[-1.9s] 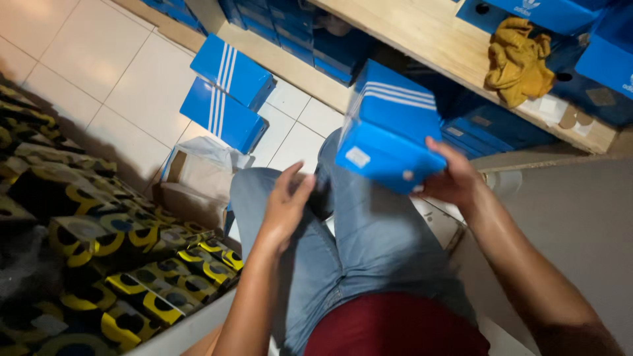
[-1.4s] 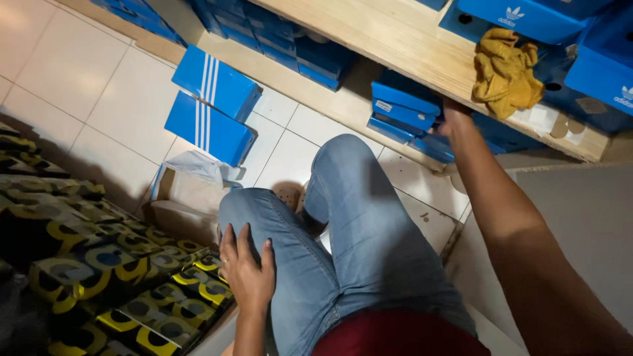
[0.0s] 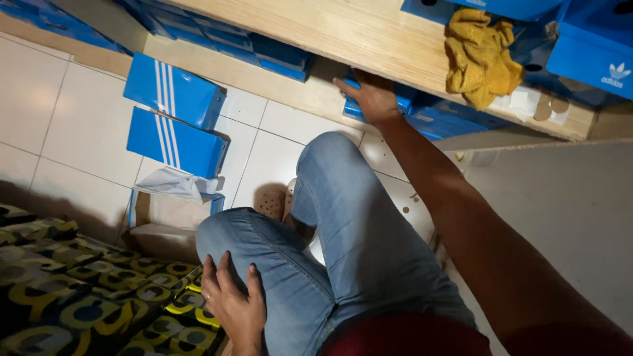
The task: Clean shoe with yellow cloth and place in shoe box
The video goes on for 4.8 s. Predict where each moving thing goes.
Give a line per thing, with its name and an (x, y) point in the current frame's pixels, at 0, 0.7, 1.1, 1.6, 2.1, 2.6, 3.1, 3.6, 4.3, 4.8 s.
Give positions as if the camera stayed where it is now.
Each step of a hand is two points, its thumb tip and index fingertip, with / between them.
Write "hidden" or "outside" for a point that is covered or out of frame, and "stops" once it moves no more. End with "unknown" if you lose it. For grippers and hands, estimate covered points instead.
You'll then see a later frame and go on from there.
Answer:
closed blue shoe box: (381, 93) (383, 83) (389, 76) stops
left hand: (251, 272)/(227, 259) (253, 274)/(228, 260) (260, 256)/(227, 236) (272, 226)/(261, 225) (302, 221)/(302, 219) (254, 173)/(255, 171) (231, 147)/(207, 142) (219, 146)/(213, 139) (197, 140)/(161, 158) (213, 136)/(170, 152)
right hand: (368, 105)/(331, 81) (384, 110)/(385, 70) (411, 203)/(394, 179) (364, 161)/(366, 158) (284, 182)/(292, 158) (270, 161)/(272, 152) (221, 169)/(223, 162) (212, 182)/(213, 169) (212, 191)/(206, 180) (208, 193)/(205, 181)

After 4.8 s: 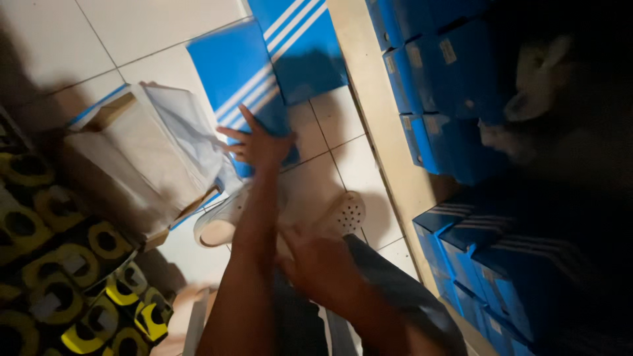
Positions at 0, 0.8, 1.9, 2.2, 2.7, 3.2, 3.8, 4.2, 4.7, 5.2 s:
blue shoe box with hinged lid: (242, 96) (226, 133) (225, 156) (298, 252) outside outside outside outside outside outside
left hand: (299, 137)/(236, 107) (201, 195)/(169, 185) (214, 306)/(157, 283) outside unknown
right hand: (276, 262)/(278, 229) (320, 162)/(335, 160) (322, 204)/(329, 193) (390, 299)/(396, 276) outside outside outside outside outside outside

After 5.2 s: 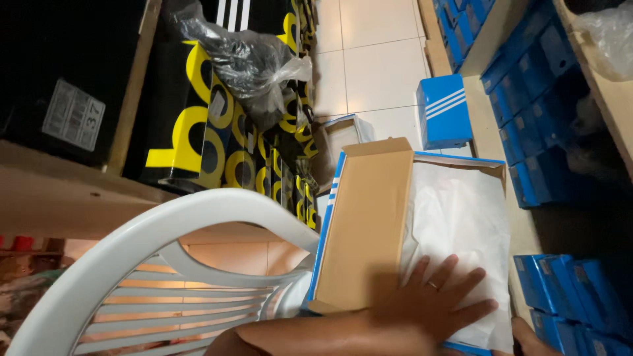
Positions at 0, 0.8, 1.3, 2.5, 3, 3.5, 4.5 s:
blue shoe box with hinged lid: (415, 242) (414, 237) (419, 240) (430, 243) (430, 243) (430, 243) (427, 232)
white tissue paper: (458, 237) (458, 237) (458, 237) (404, 232) (420, 237) (454, 237) (411, 246)
left hand: (469, 321)/(494, 307) (479, 347)/(497, 283) outside/(507, 301) (333, 241)/(334, 209) (325, 246)/(328, 230) (310, 227)/(319, 219) (400, 280)/(405, 236)
right hand: (486, 349)/(495, 321) (491, 335)/(493, 331) (500, 345)/(507, 343) (497, 276)/(511, 254) (567, 270)/(584, 235) unknown

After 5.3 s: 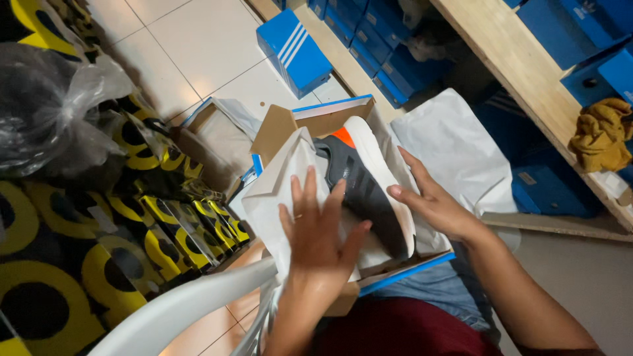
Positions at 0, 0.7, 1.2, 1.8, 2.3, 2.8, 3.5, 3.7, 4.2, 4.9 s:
blue shoe box with hinged lid: (351, 198) (330, 184) (331, 182) (331, 181) (343, 189) (343, 203) (337, 201) (335, 201) (349, 201) (346, 200)
grey sneaker in clear plastic bag: hidden hidden hidden (439, 87) (410, 108) (441, 97) (359, 196) (361, 190) (469, 107) (463, 112)
white tissue paper: (356, 198) (361, 201) (359, 195) (356, 188) (341, 204) (335, 215) (328, 208) (322, 211) (342, 213) (344, 211)
left hand: (367, 231)/(345, 192) (371, 244)/(358, 206) unknown
right hand: (395, 194)/(400, 153) (448, 132)/(447, 131) (397, 42)/(403, 52) (448, 118)/(454, 115) (458, 156)/(470, 144) (495, 162)/(511, 141) (398, 297)/(388, 266) (398, 275)/(398, 238) (548, 157)/(512, 141) (539, 170)/(494, 146)

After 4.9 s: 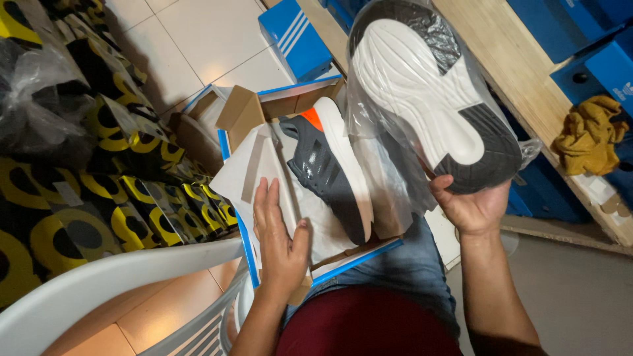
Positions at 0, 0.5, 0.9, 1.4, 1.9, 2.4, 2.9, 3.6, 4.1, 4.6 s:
grey sneaker with orange heel and blue tag: (329, 168) (329, 168) (329, 168) (328, 158) (325, 159) (329, 160) (346, 165) (348, 181) (391, 191) (396, 184)
grey sneaker in clear plastic bag: (433, 97) (454, 119) (441, 148) (440, 156) (447, 154) (475, 162) (502, 161) (503, 142) (530, 137) (522, 146)
left hand: (303, 227)/(277, 187) (301, 229)/(273, 186) (316, 228)/(292, 182) (374, 236)/(328, 206) (392, 218)/(346, 193) (355, 211)/(340, 179) (379, 236)/(367, 200) (362, 164)/(337, 113) (415, 255)/(434, 251) (424, 259)/(439, 250)
right hand: (505, 160)/(465, 134) (484, 145)/(451, 136) (468, 160)/(450, 157) (445, 173)/(438, 168) (421, 186)/(423, 187) (435, 189)/(443, 194) (452, 200)/(462, 202) (468, 208)/(465, 199) (475, 208)/(474, 182) (467, 202)/(473, 183)

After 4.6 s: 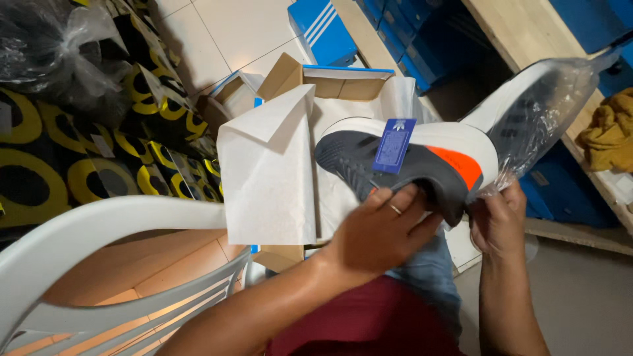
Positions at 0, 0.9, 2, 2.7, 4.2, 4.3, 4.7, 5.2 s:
grey sneaker with orange heel and blue tag: (408, 166) (402, 169) (254, 53) (466, 90) hidden outside (616, 111) (563, 49)
grey sneaker in clear plastic bag: (534, 121) (525, 125) (534, 16) outside stops
white tissue paper: (302, 168) (302, 168) (302, 168) (302, 168) (341, 167) (343, 167) (333, 173) (340, 169)
left hand: (425, 230)/(441, 222) (428, 230)/(429, 223) (180, 105)/(203, 44) (458, 140)/(452, 80) (270, 143)/(278, 126) (274, 147)/(282, 127) (242, 150)/(249, 133) (263, 150)/(270, 134)
right hand: (478, 186)/(486, 169) (473, 187)/(480, 177) (551, 21)/outside (517, 155)/(524, 129) unknown

